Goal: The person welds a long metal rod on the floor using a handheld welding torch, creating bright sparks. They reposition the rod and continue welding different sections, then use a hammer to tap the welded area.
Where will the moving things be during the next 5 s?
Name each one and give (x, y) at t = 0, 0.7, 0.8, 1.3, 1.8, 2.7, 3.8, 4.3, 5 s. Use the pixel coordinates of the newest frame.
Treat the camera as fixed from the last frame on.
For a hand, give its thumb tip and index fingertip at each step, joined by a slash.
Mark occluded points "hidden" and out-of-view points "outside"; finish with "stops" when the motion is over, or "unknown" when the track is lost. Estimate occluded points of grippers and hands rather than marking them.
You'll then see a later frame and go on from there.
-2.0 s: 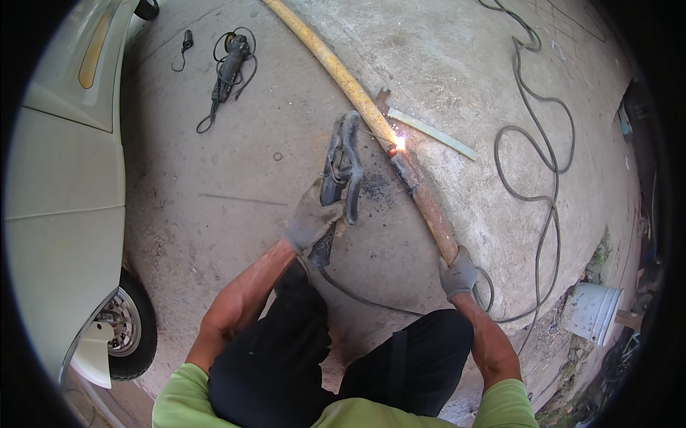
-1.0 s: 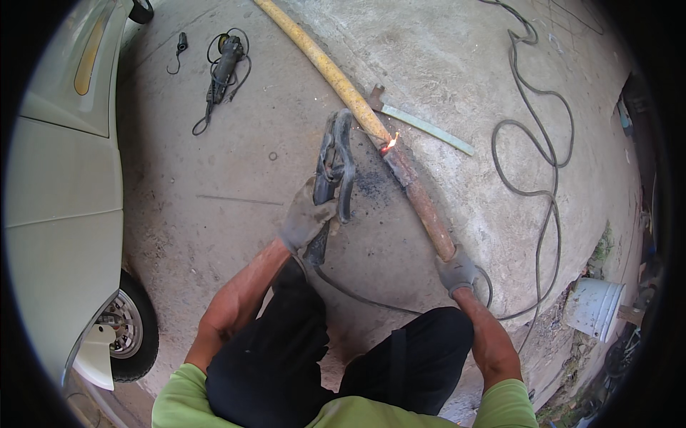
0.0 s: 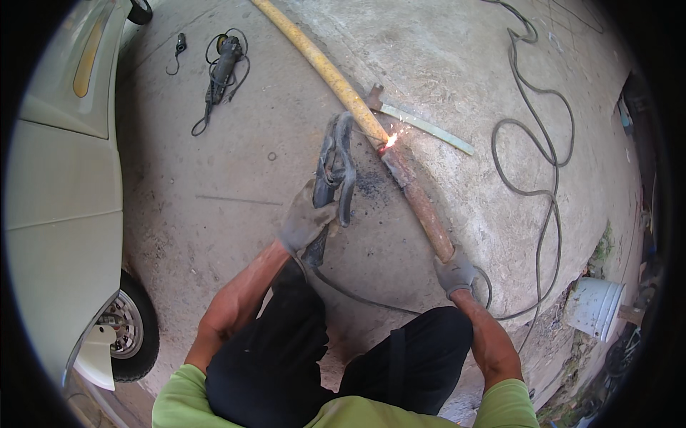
black welding electrode holder: (329, 184) (331, 182) (331, 182) (327, 183) (326, 186) (324, 189) (322, 194) stops
left hand: (340, 205)/(334, 187) (343, 203)/(335, 185) (345, 204)/(337, 185) (340, 205)/(332, 187) (337, 206)/(331, 189) (335, 209)/(329, 194) (329, 214)/(328, 199) stops

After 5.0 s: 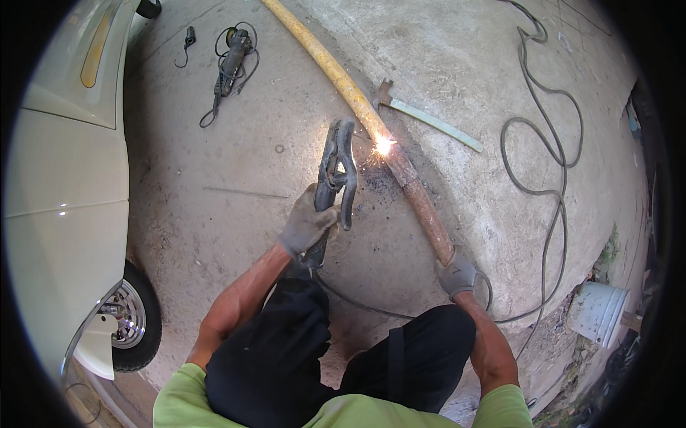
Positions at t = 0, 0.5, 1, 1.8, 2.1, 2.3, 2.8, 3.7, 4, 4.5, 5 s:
left hand: (335, 211)/(330, 195) (335, 212)/(331, 193) (344, 205)/(337, 188) (339, 212)/(337, 197) (337, 210)/(333, 191) (340, 209)/(336, 191) (338, 211)/(331, 193) (342, 208)/(338, 193) (344, 210)/(340, 194) (344, 211)/(341, 189) (348, 208)/(343, 189)

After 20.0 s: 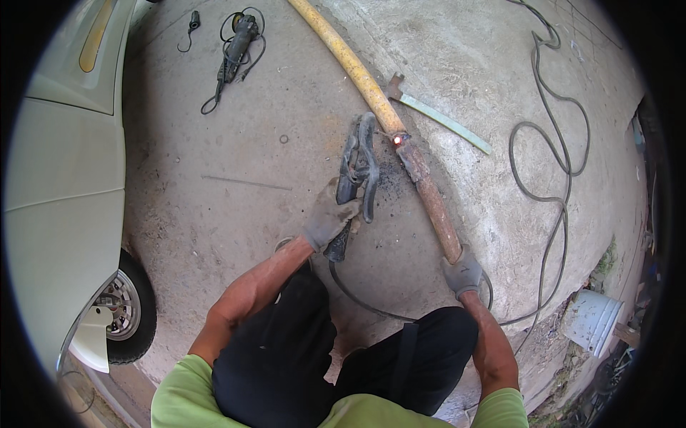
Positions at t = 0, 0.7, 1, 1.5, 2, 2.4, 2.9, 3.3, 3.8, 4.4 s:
black welding electrode holder: (350, 182) (354, 183) (353, 183) (349, 185) (353, 184) (354, 184) (346, 186) (332, 193) (302, 204) (296, 219)
long yellow rusty metal pipe: (400, 139) (401, 139) (402, 140) (399, 138) (400, 138) (399, 138) (397, 138) (389, 142) (379, 156) (379, 154)
left hand: (358, 203)/(354, 183) (363, 203)/(350, 186) (362, 202)/(353, 187) (360, 203)/(355, 189) (362, 203)/(358, 191) (361, 202)/(357, 187) (353, 204)/(352, 189) (343, 211)/(339, 194) (314, 222)/(309, 205) (306, 239)/(302, 221)
right hand: (445, 259)/(458, 252) (446, 258)/(458, 252) (445, 259)/(459, 251) (445, 260)/(458, 251) (445, 259)/(458, 251) (445, 259)/(458, 252) (443, 259)/(458, 251) (436, 263)/(449, 254) (422, 271)/(437, 254) (418, 267)/(436, 253)

